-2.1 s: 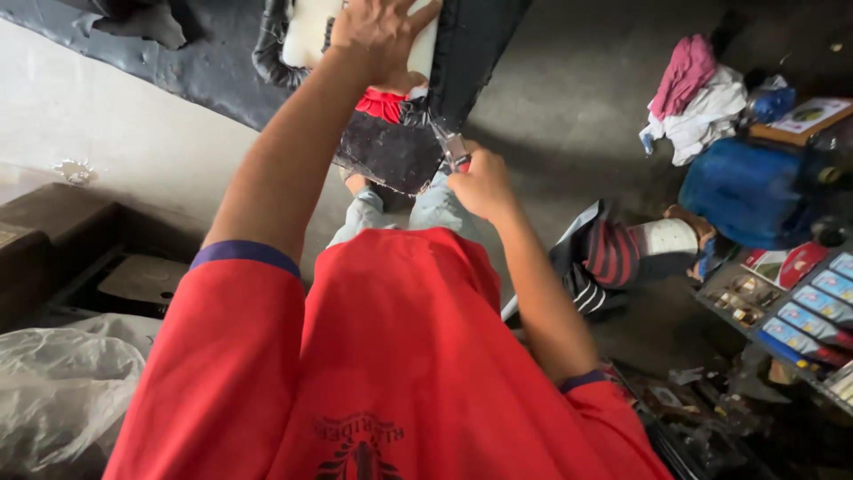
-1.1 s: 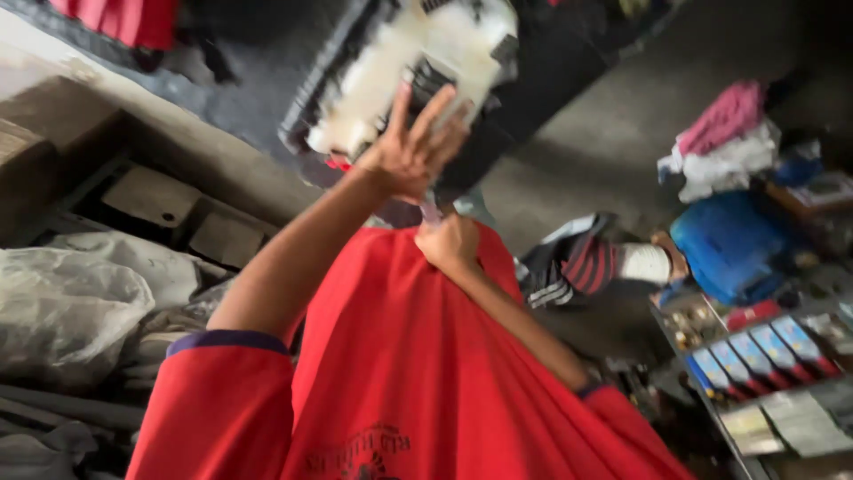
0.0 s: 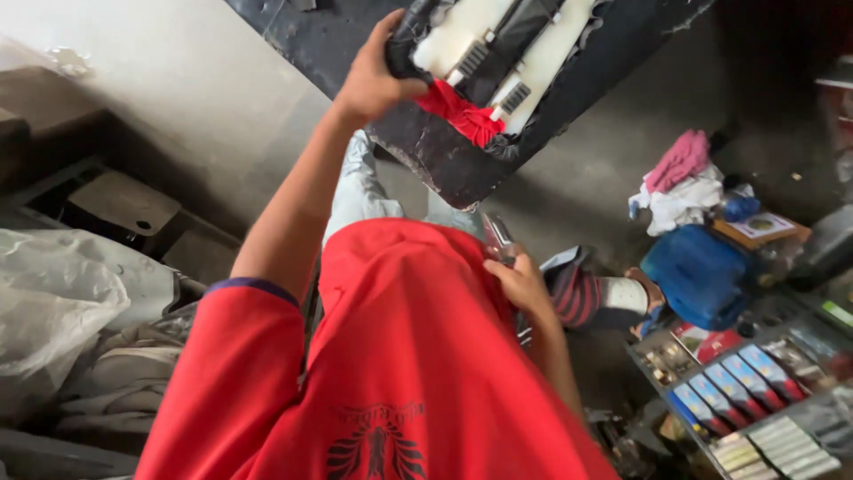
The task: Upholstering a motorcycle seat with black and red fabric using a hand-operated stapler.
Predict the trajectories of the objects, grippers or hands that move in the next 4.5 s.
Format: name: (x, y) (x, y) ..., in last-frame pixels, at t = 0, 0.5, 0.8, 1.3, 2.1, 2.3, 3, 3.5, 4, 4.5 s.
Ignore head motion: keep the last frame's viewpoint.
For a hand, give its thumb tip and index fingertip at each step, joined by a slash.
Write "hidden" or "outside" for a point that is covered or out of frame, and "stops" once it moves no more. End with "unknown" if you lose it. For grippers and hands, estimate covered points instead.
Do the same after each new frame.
small black and red motorcycle seat with white base: (509, 47) (500, 71) (498, 82) (498, 85) (490, 107) (488, 106) (495, 104) (497, 87) (510, 56) (501, 69)
metal staple gun with red handle: (500, 243) (493, 177) (478, 171) (489, 200) (557, 133) (559, 130) (543, 156) (476, 174) (472, 161) (492, 207)
left hand: (420, 90)/(391, 15) (458, 116)/(409, 73) (453, 116)/(412, 83) (455, 112)/(408, 72) (455, 110)/(412, 66) (457, 108)/(413, 66) (460, 111)/(425, 100) (458, 112)/(412, 72) (457, 112)/(412, 71) (458, 109)/(416, 65)
right hand: (490, 263)/(495, 253) (485, 189)/(481, 183) (467, 189)/(466, 186) (475, 215)/(474, 214) (518, 134)/(565, 136) (520, 129)/(574, 130) (509, 140)/(557, 162) (463, 178)/(468, 183) (459, 157)/(463, 173) (481, 216)/(480, 206)

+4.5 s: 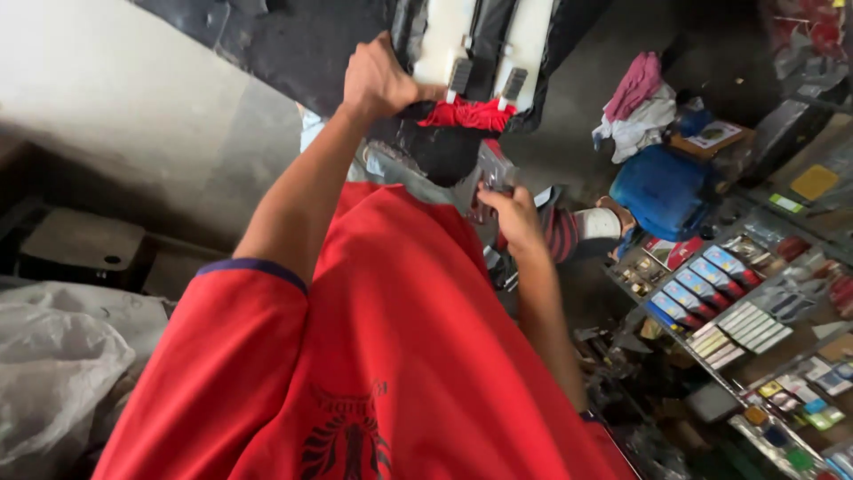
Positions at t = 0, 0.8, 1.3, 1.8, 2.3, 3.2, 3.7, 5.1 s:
small black and red motorcycle seat with white base: (485, 37) (485, 37) (496, 13) (487, 30) (487, 41) outside (483, 15) outside
metal staple gun with red handle: (492, 180) (474, 139) (473, 129) (460, 154) (446, 132) (458, 121) (548, 151) (544, 113)
left hand: (446, 88)/(391, 44) (450, 87)/(392, 53) (445, 87)/(389, 50) (447, 84)/(390, 38) (450, 84)/(391, 46) (426, 7)/(390, 20) (410, 13)/(391, 46) (417, 12)/(395, 50)
right hand: (482, 191)/(479, 181) (467, 149)/(465, 157) (460, 136)/(461, 143) (449, 174)/(445, 164) (437, 152)/(439, 150) (452, 151)/(452, 149) (537, 174)/(544, 167) (535, 123)/(540, 115)

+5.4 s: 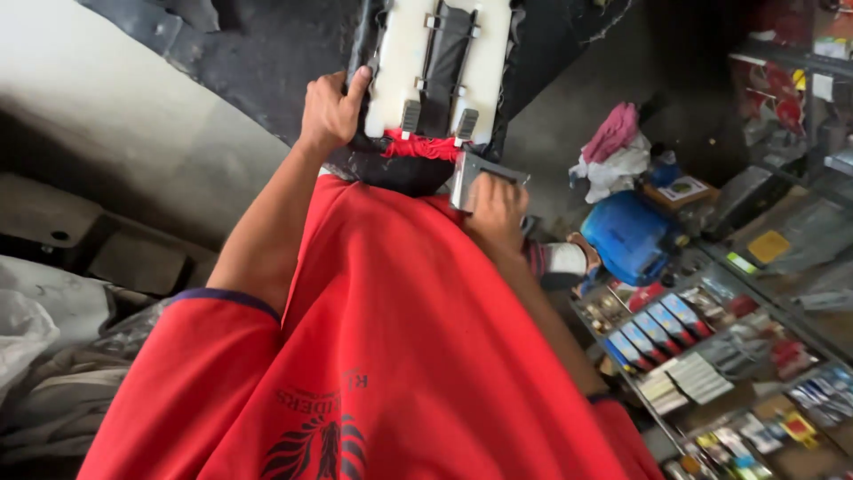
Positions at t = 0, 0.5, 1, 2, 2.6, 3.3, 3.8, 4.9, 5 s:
small black and red motorcycle seat with white base: (443, 60) (431, 55) (399, 70) (417, 85) (406, 42) (410, 21) (399, 13) stops
metal staple gun with red handle: (482, 180) (494, 232) (518, 126) outside outside outside outside outside (556, 75)
left hand: (365, 71)/(348, 99) (355, 106)/(351, 101) (301, 112)/(310, 124) outside outside outside outside outside outside
right hand: (473, 199)/(478, 188) (489, 250)/(499, 237) (514, 152)/(527, 123) (504, 79)/(493, 63) (474, 38)/(473, 38) (523, 37)/outside outside (567, 33)/outside (568, 95)/(566, 77)

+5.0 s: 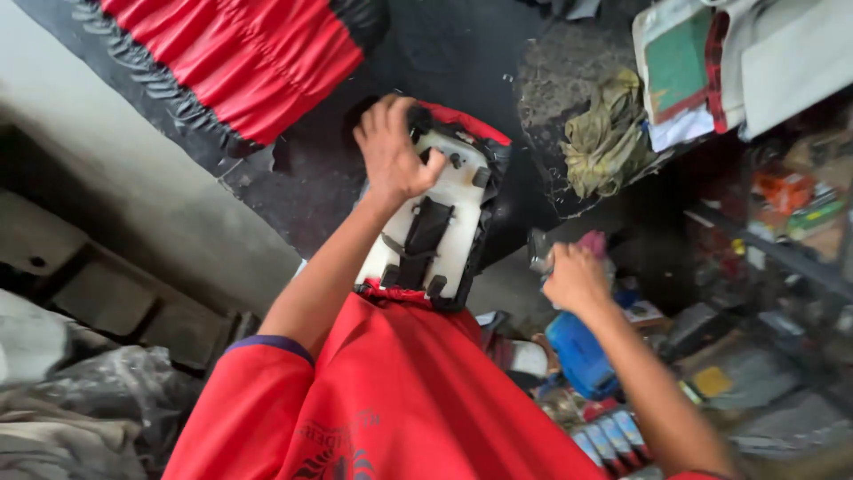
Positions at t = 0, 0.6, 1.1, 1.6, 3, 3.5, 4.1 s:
small black and red motorcycle seat with white base: (433, 207) (423, 204) (425, 207) (426, 250) (347, 271) (341, 254) (313, 221)
metal staple gun with red handle: (546, 253) (532, 228) (534, 218) (502, 274) (431, 238) (511, 308) (463, 308)
left hand: (436, 149)/(412, 100) (353, 190)/(361, 194) (359, 196)/(363, 194) (407, 274)/(371, 243) (370, 268)/(350, 221) (335, 232)/(345, 192) (266, 149)/(274, 154)
right hand: (553, 271)/(554, 255) (519, 250)/(538, 228) (502, 239)/(535, 207) (513, 292)/(509, 280) (424, 255)/(438, 266) (494, 326)/(496, 316) (465, 317)/(461, 319)

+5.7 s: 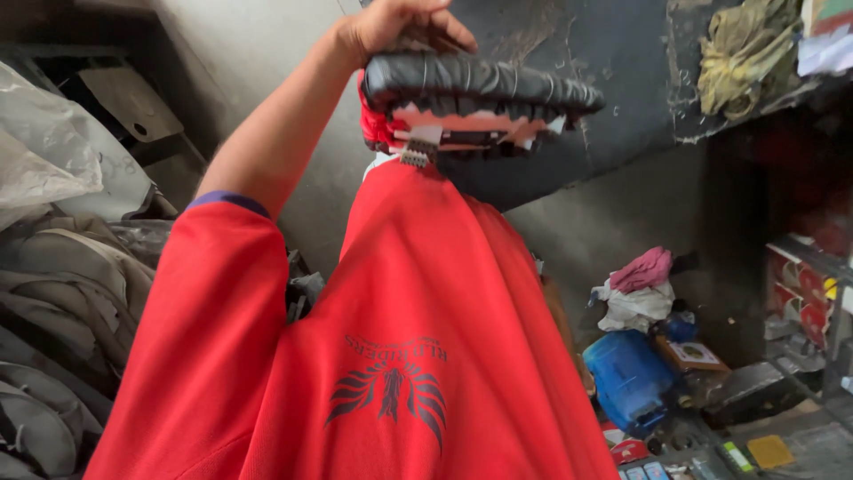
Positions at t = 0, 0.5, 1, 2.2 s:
small black and red motorcycle seat with white base: (467, 107) hidden hidden (456, 135)
metal staple gun with red handle: hidden hidden (576, 204) (601, 116)
right hand: (511, 292)/(510, 295) (505, 299)/(500, 302) (558, 221)/(580, 210) (593, 135)/(567, 132)

